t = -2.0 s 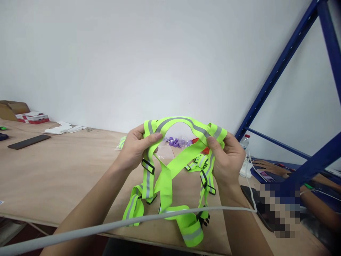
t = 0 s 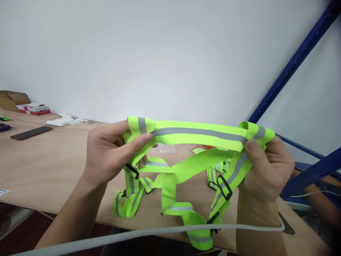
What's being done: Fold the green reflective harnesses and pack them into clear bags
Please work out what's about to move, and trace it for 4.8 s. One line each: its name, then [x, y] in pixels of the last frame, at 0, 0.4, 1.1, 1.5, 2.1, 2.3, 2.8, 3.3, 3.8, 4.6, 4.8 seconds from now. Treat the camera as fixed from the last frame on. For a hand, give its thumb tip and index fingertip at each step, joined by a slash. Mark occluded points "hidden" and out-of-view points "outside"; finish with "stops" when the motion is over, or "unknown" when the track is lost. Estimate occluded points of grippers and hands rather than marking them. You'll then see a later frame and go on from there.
green reflective harness with black buckles: [175, 174] [163, 170] [161, 166] [161, 165] [162, 167] [162, 166] [162, 167] [161, 168] [162, 168] stops
left hand: [153, 135]/[151, 139] [160, 129]/[158, 132] [154, 139]/[151, 140] [139, 167]/[140, 173] [141, 180]/[144, 179] [140, 187]/[147, 179] [134, 171]/[133, 170] [164, 201]/[172, 191] [167, 203]/[171, 195] [191, 219]/[202, 209] [188, 208]/[196, 207]
right hand: [246, 139]/[251, 131] [190, 135]/[188, 132] [181, 143]/[181, 143] [196, 174]/[194, 175] [198, 195]/[196, 187] [198, 197]/[197, 188] [206, 197]/[204, 190] [211, 193]/[210, 186] [237, 180]/[238, 177] [232, 185]/[232, 182] [233, 186]/[232, 181]

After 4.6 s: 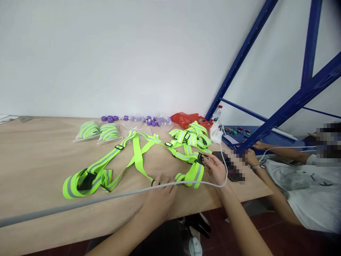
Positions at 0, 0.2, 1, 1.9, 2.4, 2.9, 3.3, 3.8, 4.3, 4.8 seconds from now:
green reflective harness with black buckles: [139, 160] [138, 161] [133, 163] [132, 168] [133, 167] [135, 166] [136, 172] [136, 170] [143, 167] [144, 170]
left hand: [170, 197]/[180, 185] [167, 189]/[174, 185] [157, 195]/[158, 183] [151, 188]/[140, 197] [149, 181]/[144, 186] [149, 183]/[150, 171] [164, 144]/[163, 139] [163, 149]/[164, 147] [166, 136]/[165, 132] [168, 152]/[165, 150]
right hand: [204, 157]/[203, 154] [204, 158]/[204, 153] [206, 160]/[205, 155] [204, 162]/[204, 157] [205, 159]/[206, 155] [210, 152]/[212, 144] [204, 151]/[204, 142] [200, 154]/[198, 147] [175, 179]/[167, 177] [187, 190]/[185, 171]

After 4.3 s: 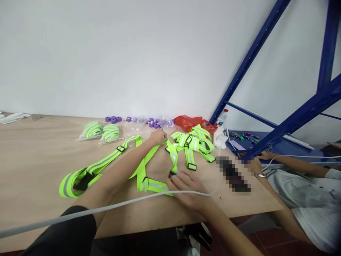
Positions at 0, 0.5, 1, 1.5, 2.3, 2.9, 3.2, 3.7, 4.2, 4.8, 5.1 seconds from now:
green reflective harness with black buckles: [141, 169] [141, 173] [143, 161] [146, 165] [145, 168] [146, 165] [144, 162] [137, 159] stops
left hand: [168, 139]/[167, 135] [167, 156]/[165, 153] [160, 175]/[162, 170] [142, 175]/[143, 169] [137, 163]/[135, 154] [127, 140]/[123, 133] [122, 131]/[119, 124] [111, 119]/[106, 115] [110, 113]/[104, 110] [107, 108]/[103, 108] [107, 107]/[103, 106]
right hand: [173, 185]/[164, 182] [186, 197]/[184, 177] [189, 188]/[187, 178] [191, 166]/[185, 166] [183, 168]/[172, 170] [174, 182]/[176, 172] [173, 185]/[173, 186] [169, 180]/[166, 182] [167, 193]/[166, 176] [176, 192]/[171, 188] [168, 201]/[175, 204]

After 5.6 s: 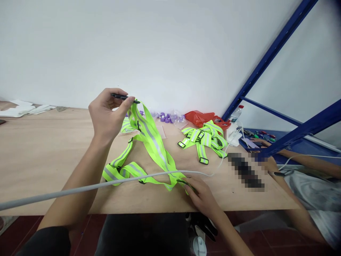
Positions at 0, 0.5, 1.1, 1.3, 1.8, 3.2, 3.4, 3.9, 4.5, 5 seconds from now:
green reflective harness with black buckles: [153, 149] [153, 150] [154, 153] [154, 155] [152, 156] [166, 164] [167, 165] [171, 166] stops
left hand: [133, 96]/[128, 96] [136, 96]/[131, 96] [139, 98]/[129, 109] [142, 102]/[136, 111] [144, 117]/[142, 122] [184, 128]/[191, 113] [184, 123]/[191, 110] [193, 121]/[195, 110] [196, 147]/[206, 128] [193, 152]/[203, 134]
right hand: [186, 185]/[179, 180] [186, 184]/[185, 184] [179, 187]/[178, 173] [180, 186]/[177, 172] [188, 181]/[186, 172] [193, 181]/[191, 167] [199, 181]/[195, 166] [197, 175]/[197, 156] [185, 154]/[201, 128] [193, 147]/[194, 135]

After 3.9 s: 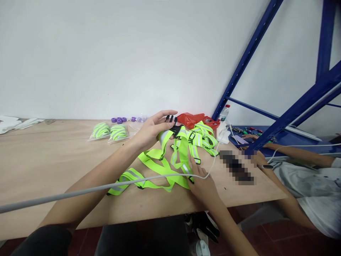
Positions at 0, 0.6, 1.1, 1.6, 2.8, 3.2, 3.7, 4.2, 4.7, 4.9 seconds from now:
left hand: [176, 124]/[178, 113] [182, 149]/[190, 130] [181, 153]/[188, 135] [163, 153]/[166, 150] [167, 148]/[171, 140] [165, 136]/[160, 135] [168, 138]/[161, 137] [171, 149]/[164, 145] [167, 155]/[172, 144] [161, 149]/[162, 144]
right hand: [190, 176]/[189, 157] [174, 156]/[187, 130] [181, 149]/[181, 137] [193, 146]/[194, 134] [199, 152]/[201, 147] [199, 162]/[196, 160] [172, 178]/[166, 180] [181, 154]/[182, 143] [174, 148]/[178, 152] [184, 142]/[189, 149]

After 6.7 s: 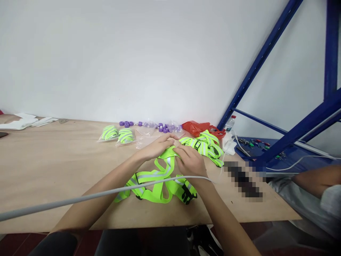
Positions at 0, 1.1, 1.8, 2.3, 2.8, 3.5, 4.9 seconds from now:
green reflective harness with black buckles: [161, 178] [170, 171] [160, 155] [154, 147] [158, 145] [152, 137] [153, 133]
left hand: [174, 142]/[178, 141] [145, 165]/[146, 163] [128, 125]/[151, 121] [146, 100]/[150, 88] [166, 112]/[163, 116] [158, 111]/[165, 100] [139, 100]/[146, 92]
right hand: [178, 153]/[170, 147] [187, 138]/[185, 140] [195, 134]/[187, 120] [198, 123]/[194, 108] [180, 122]/[170, 107] [178, 121]/[177, 109] [176, 121]/[173, 120]

